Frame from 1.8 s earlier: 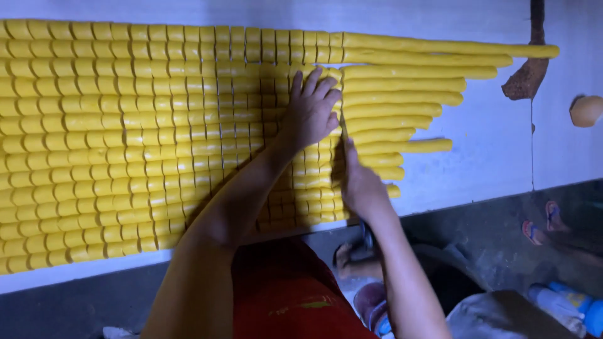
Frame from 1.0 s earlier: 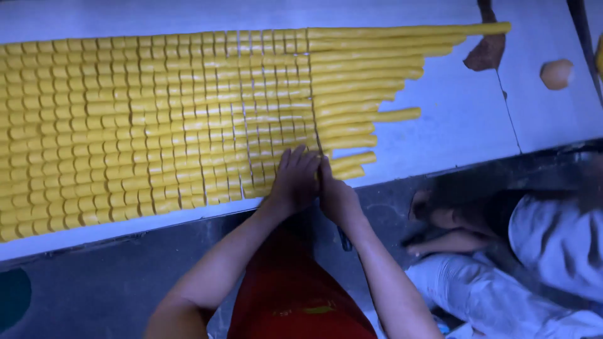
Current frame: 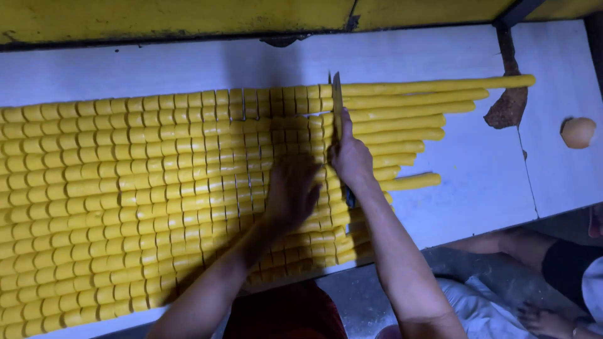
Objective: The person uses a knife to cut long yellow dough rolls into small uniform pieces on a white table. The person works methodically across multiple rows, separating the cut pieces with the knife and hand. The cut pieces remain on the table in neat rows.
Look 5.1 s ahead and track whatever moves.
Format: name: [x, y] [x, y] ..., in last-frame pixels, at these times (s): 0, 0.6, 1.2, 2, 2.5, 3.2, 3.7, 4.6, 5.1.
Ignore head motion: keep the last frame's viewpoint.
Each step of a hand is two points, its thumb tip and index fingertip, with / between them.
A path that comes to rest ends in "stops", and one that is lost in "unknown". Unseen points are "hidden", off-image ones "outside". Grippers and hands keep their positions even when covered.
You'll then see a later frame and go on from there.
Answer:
knife with blue handle: [341, 132] [339, 116] [348, 171] [354, 267] [367, 320] [375, 186] [355, 135] [359, 163] [362, 205]
left hand: [322, 184]/[324, 167] [326, 102]/[325, 88] [331, 161]/[333, 145] [335, 213]/[337, 200] [339, 253]/[340, 236] [340, 211]/[335, 180] [330, 179]/[330, 155] [333, 100]/[342, 83] [341, 152]/[344, 136]
right hand: [333, 148]/[344, 110] [327, 128]/[336, 91] [340, 181]/[342, 146] [355, 283]/[352, 239] [362, 330]/[359, 288] [372, 197]/[375, 191] [352, 151]/[359, 113] [363, 180]/[357, 140] [361, 230]/[359, 193]

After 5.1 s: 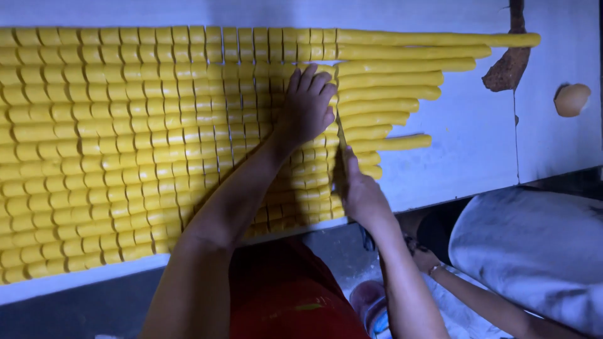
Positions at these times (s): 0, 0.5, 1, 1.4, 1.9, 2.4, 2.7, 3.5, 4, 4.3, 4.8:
knife with blue handle: [348, 165] [349, 207] [348, 218] [392, 231] [356, 82] [357, 63] [358, 111] [358, 166] [359, 197] [360, 216] [394, 283]
left hand: [329, 109]/[333, 90] [331, 169]/[335, 147] [339, 217]/[338, 190] [334, 211]/[333, 194] [330, 143]/[332, 125] [341, 53]/[343, 30] [336, 44]/[344, 28] [343, 153]/[347, 136] [342, 175]/[346, 162] [345, 191]/[338, 180] [342, 212]/[346, 201]
right hand: [345, 191]/[345, 153] [348, 221]/[348, 186] [346, 223]/[348, 194] [385, 252]/[402, 210] [348, 100]/[360, 60] [348, 78]/[356, 42] [360, 131]/[356, 85] [353, 178]/[355, 137] [356, 210]/[359, 174] [359, 235]/[361, 198] [395, 301]/[392, 262]

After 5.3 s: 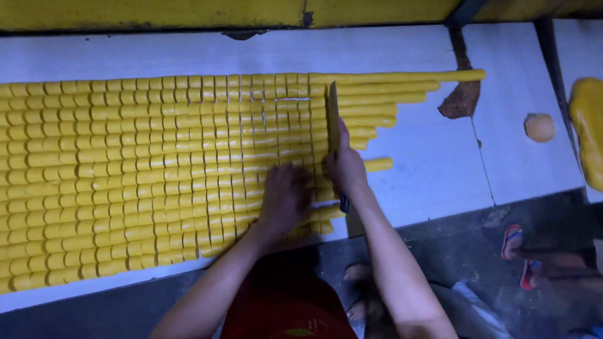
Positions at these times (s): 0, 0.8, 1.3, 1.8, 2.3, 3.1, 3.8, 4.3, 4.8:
knife with blue handle: [335, 141] [323, 95] [331, 145] [334, 197] [339, 231] [377, 230] [336, 111] [336, 106] [342, 144]
left hand: [312, 192]/[311, 179] [314, 97]/[316, 75] [318, 138]/[320, 124] [322, 177]/[323, 167] [323, 207]/[320, 195] [340, 226]/[341, 212] [318, 104]/[320, 87] [325, 92]/[327, 73] [330, 139]/[332, 122]
right hand: [332, 154]/[339, 121] [316, 106]/[323, 77] [325, 153]/[326, 123] [329, 211]/[331, 179] [336, 247]/[338, 212] [375, 248]/[382, 208] [329, 129]/[339, 95] [334, 123]/[334, 87] [338, 158]/[339, 123]

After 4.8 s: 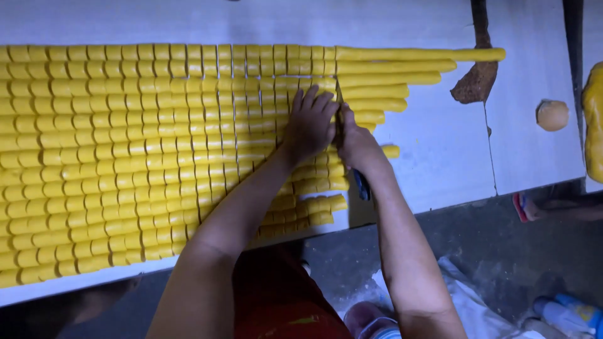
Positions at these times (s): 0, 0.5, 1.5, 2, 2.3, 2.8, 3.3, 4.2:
knife with blue handle: [348, 134] [350, 181] [355, 228] [372, 282] [422, 274] [412, 218] [433, 181] [438, 167]
left hand: [333, 125]/[336, 106] [338, 166]/[342, 150] [335, 193]/[336, 181] [335, 208]/[337, 196] [327, 197]/[320, 168] [354, 186]/[351, 180] [331, 184]/[337, 164] [346, 220]/[343, 213]
right hand: [343, 150]/[345, 109] [343, 193]/[345, 153] [355, 238]/[354, 200] [366, 286]/[360, 255] [417, 284]/[430, 244] [402, 233]/[427, 205] [423, 188]/[450, 170] [430, 176]/[454, 162]

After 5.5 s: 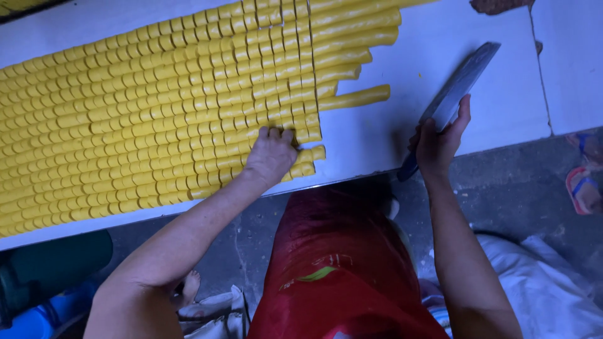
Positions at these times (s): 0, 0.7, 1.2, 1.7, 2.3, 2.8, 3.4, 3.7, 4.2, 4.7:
knife with blue handle: [445, 106] [440, 110] [419, 109] [324, 45] [320, 32] [323, 56] [327, 107] [334, 114] [359, 74] [337, 30]
small lump of yellow dough scraps: hidden [266, 136] [222, 57] outside stops
left hand: [286, 153]/[286, 153] [250, 126]/[251, 117] [143, 2]/[176, 29] [271, 58]/[263, 29] [322, 2]/outside [323, 9]/outside [325, 52]/[321, 39] [330, 110]/[330, 85] [327, 106]/[325, 88] [313, 34]/[318, 29]
right hand: [434, 121]/[466, 100] [428, 122]/[462, 99] [410, 122]/[442, 93] [324, 60]/[328, 15] [311, 53]/[320, 6] [317, 74]/[319, 31] [322, 126]/[325, 89] [327, 116]/[328, 81] [356, 97]/[368, 48] [327, 47]/[338, 2]

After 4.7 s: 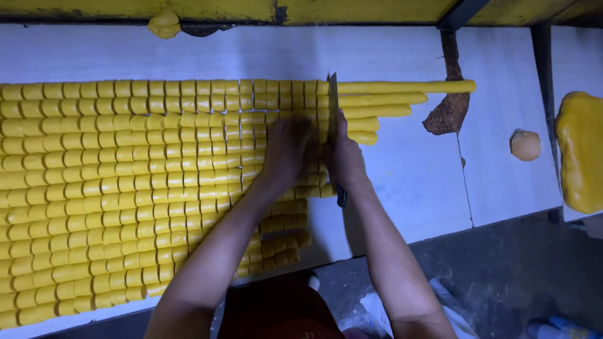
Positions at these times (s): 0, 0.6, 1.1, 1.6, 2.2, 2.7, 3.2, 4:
knife with blue handle: [335, 135] [340, 156] [345, 191] [341, 196] [384, 250] [371, 234] [376, 234] [355, 147]
small yellow dough end piece: hidden hidden hidden [343, 164] [332, 169] [337, 161] [343, 150] [178, 47]
left hand: [316, 136]/[317, 129] [323, 102]/[326, 84] [325, 151]/[329, 137] [329, 189]/[328, 170] [317, 178]/[318, 174] [316, 161]/[316, 159] [330, 142]/[338, 142] [293, 145]/[299, 126]
right hand: [325, 147]/[338, 112] [332, 170]/[337, 135] [338, 202]/[339, 163] [334, 198]/[338, 167] [380, 265]/[390, 223] [366, 248]/[383, 212] [371, 249]/[389, 215] [351, 156]/[361, 123]

